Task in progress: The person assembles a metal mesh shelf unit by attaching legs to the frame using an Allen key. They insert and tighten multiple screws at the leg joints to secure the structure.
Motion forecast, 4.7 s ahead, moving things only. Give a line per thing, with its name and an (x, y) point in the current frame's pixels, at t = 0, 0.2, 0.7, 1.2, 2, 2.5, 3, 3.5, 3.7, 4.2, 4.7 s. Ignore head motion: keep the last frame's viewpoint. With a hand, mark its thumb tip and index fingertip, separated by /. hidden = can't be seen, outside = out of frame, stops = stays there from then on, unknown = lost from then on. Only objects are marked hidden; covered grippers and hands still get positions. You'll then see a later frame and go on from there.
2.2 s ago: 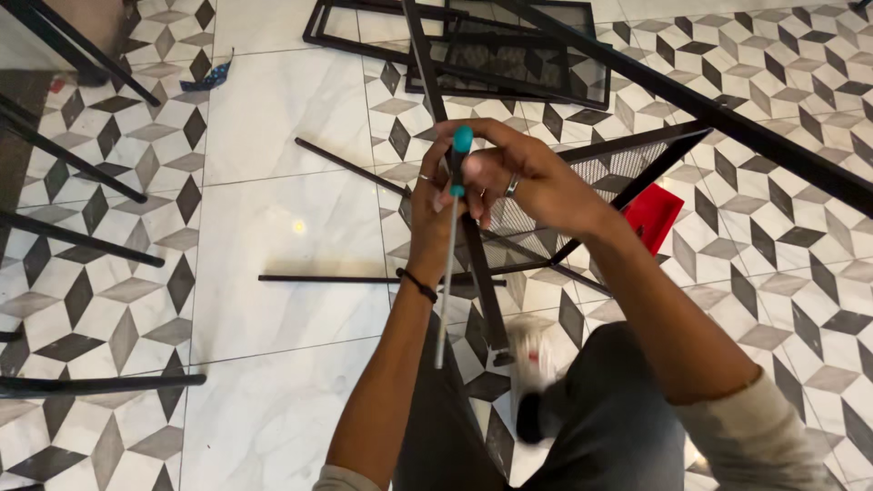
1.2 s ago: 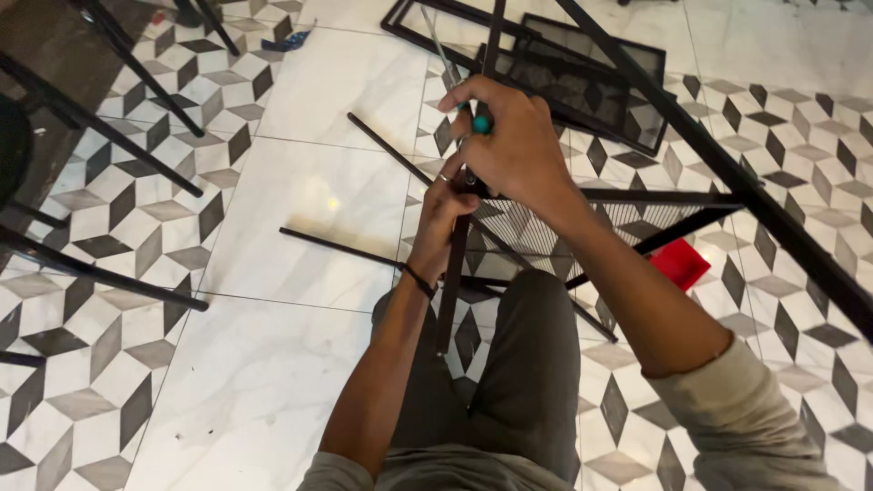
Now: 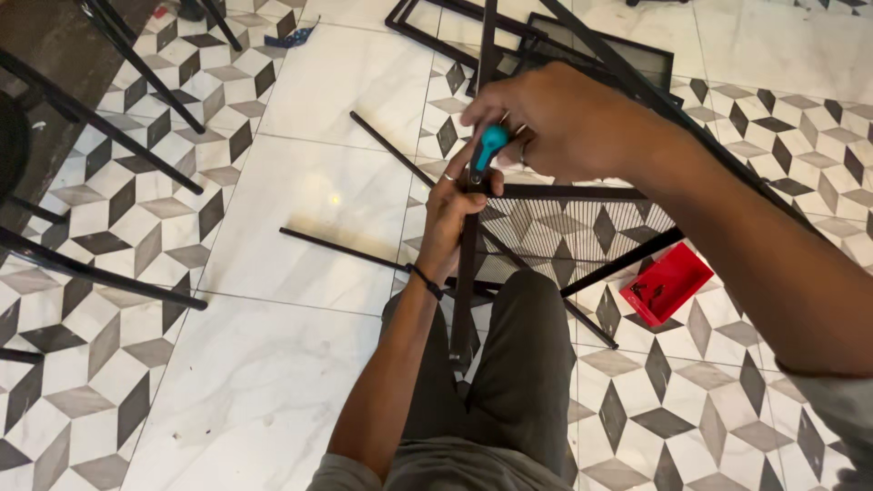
teal and black T-handle Allen key: (488, 145) (491, 147) (454, 132) (493, 138) (473, 155) (500, 142) (480, 141) (499, 144) (494, 137) (480, 168) (497, 135)
right hand: (507, 153)/(469, 117) (511, 143)/(475, 129) (470, 157)/(460, 138) (552, 175)/(498, 184) (519, 161)/(438, 130) (502, 169)/(476, 118) (478, 159)/(470, 147) (497, 166)/(466, 133) (510, 154)/(515, 123) (518, 155)/(438, 148) (493, 154)/(507, 115)

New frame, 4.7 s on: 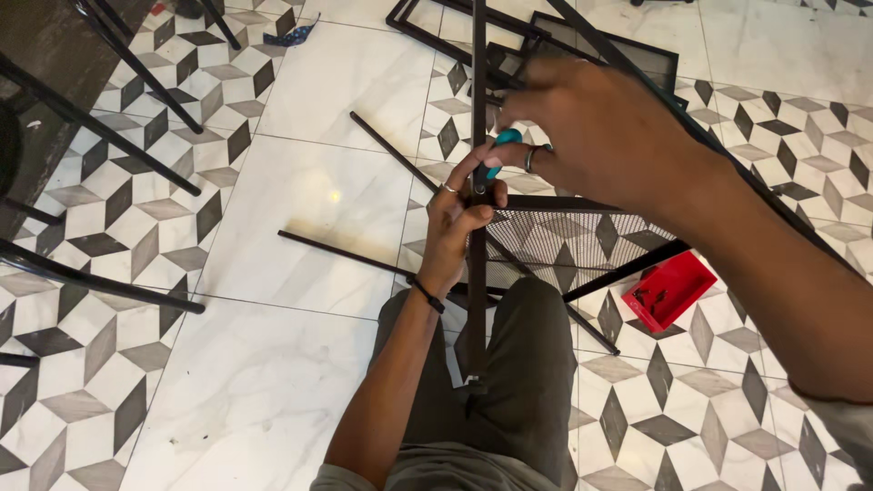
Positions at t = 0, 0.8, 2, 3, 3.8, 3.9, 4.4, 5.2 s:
teal and black T-handle Allen key: (501, 147) (505, 187) (469, 165) (479, 144) (501, 160) (504, 154) (475, 168) (493, 152)
left hand: (489, 214)/(488, 151) (488, 212)/(494, 180) (491, 207)/(495, 186) (492, 217)/(489, 156) (487, 218)/(487, 155) (486, 218)/(489, 154) (488, 216)/(495, 172) (486, 218)/(484, 152)
right hand: (497, 167)/(510, 128) (523, 197)/(454, 195) (465, 158)/(478, 144) (486, 156)/(479, 126) (527, 154)/(474, 158) (506, 181)/(486, 165) (518, 186)/(430, 141) (534, 157)/(492, 142)

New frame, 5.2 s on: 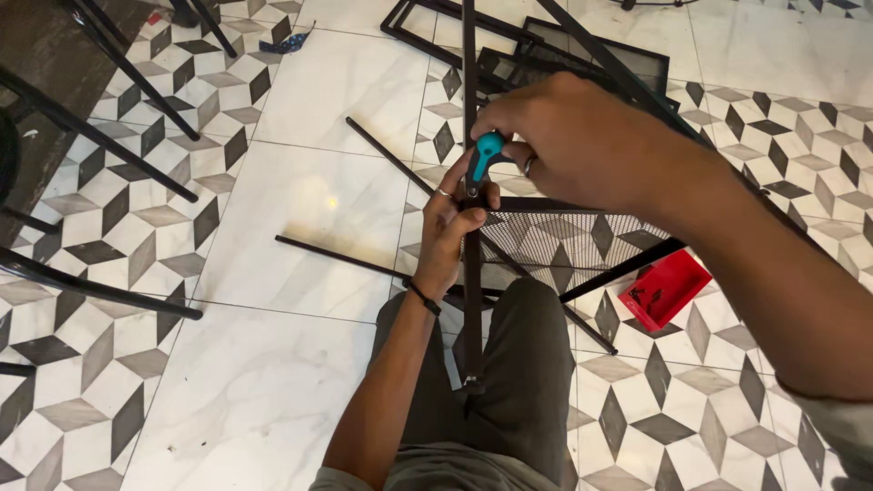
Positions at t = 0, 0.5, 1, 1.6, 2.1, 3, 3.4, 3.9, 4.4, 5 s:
teal and black T-handle Allen key: (487, 151) (470, 144) (478, 187) (486, 155) (507, 181) (493, 172) (499, 137) (502, 146) (503, 147) (491, 161)
right hand: (527, 156)/(486, 141) (476, 168)/(450, 120) (495, 183)/(454, 181) (520, 168)/(485, 152) (504, 207)/(481, 189) (498, 197)/(481, 184) (491, 166)/(485, 150) (482, 175)/(486, 150) (488, 172)/(489, 150) (491, 179)/(458, 167)

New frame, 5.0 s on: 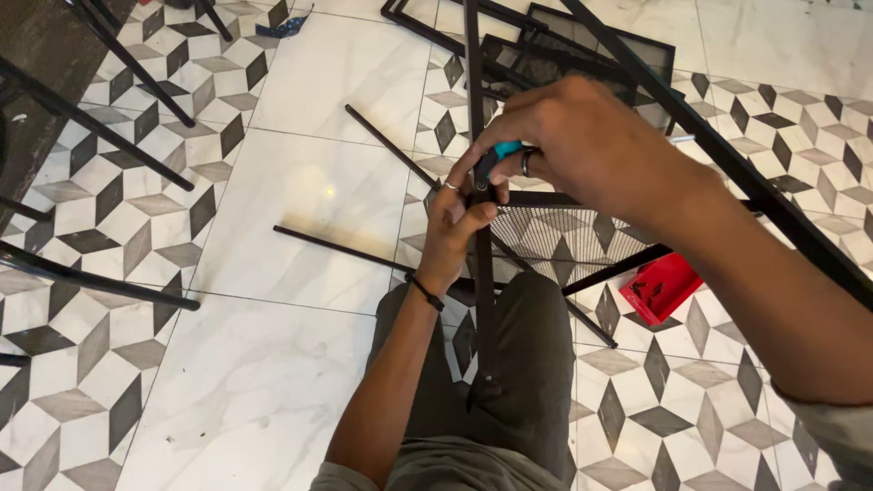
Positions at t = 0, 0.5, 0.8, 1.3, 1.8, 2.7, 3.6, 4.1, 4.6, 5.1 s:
teal and black T-handle Allen key: (502, 154) (482, 148) (477, 165) (498, 151) (486, 140) (504, 155) (507, 160) (510, 149) (479, 177) (515, 148)
left hand: (495, 209)/(485, 148) (495, 210)/(496, 159) (494, 212)/(500, 181) (492, 214)/(489, 145) (494, 214)/(495, 153) (494, 213)/(491, 146) (497, 210)/(492, 149) (496, 213)/(493, 147) (495, 213)/(498, 172) (497, 216)/(492, 146)
right hand: (501, 173)/(467, 160) (511, 174)/(464, 167) (504, 170)/(466, 156) (525, 162)/(457, 127) (483, 169)/(446, 113) (518, 168)/(489, 136) (505, 190)/(472, 165) (491, 180)/(488, 157) (513, 176)/(464, 166) (525, 168)/(491, 120)

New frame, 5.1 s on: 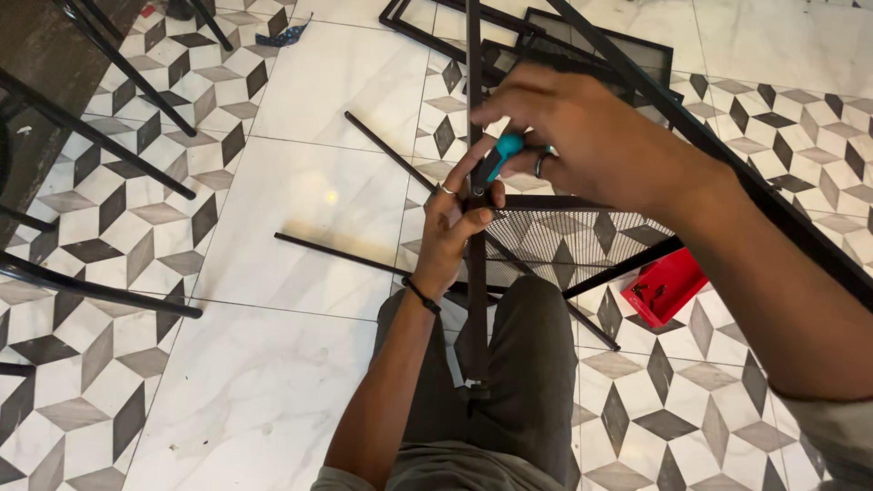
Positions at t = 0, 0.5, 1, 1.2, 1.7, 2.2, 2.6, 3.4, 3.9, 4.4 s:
teal and black T-handle Allen key: (505, 150) (491, 149) (504, 185) (497, 161) (498, 150) (509, 114) (593, 276) (493, 288) (490, 271) (485, 265)
left hand: (491, 217)/(485, 148) (488, 217)/(483, 155) (477, 216)/(474, 155) (482, 220)/(486, 151) (475, 221)/(484, 157) (478, 218)/(486, 148) (480, 216)/(486, 148) (479, 222)/(487, 151) (483, 223)/(490, 156) (479, 222)/(486, 176)
right hand: (516, 169)/(479, 123) (479, 179)/(476, 163) (479, 216)/(464, 186) (505, 183)/(465, 135) (470, 178)/(475, 165) (511, 127)/(483, 103) (561, 200)/(547, 215) (490, 231)/(476, 236) (493, 206)/(465, 223) (492, 214)/(472, 228)

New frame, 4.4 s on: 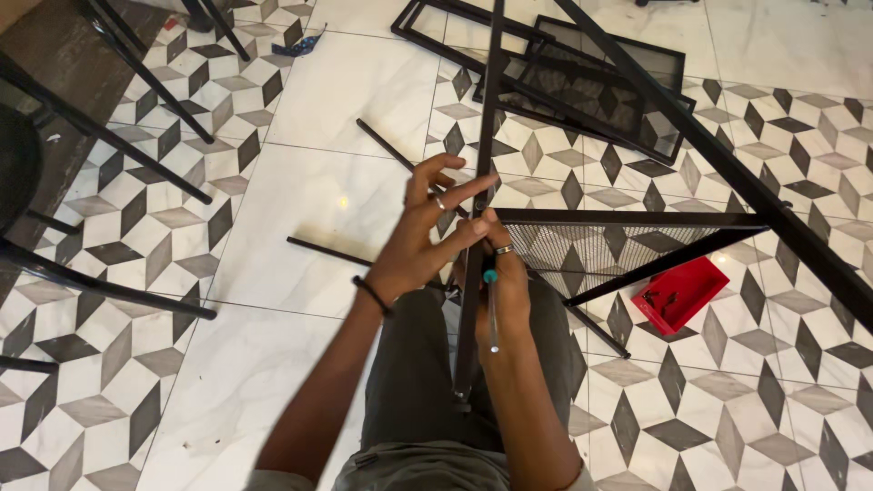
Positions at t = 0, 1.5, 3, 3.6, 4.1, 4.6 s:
teal and black T-handle Allen key: (490, 270) (489, 290) (377, 178) (445, 166) (485, 172) (494, 168)
left hand: (483, 227)/(489, 182) (487, 321)/(513, 316) (391, 180)/(405, 144) (450, 179)/(429, 115) (483, 186)/(484, 138) (508, 204)/(507, 145)

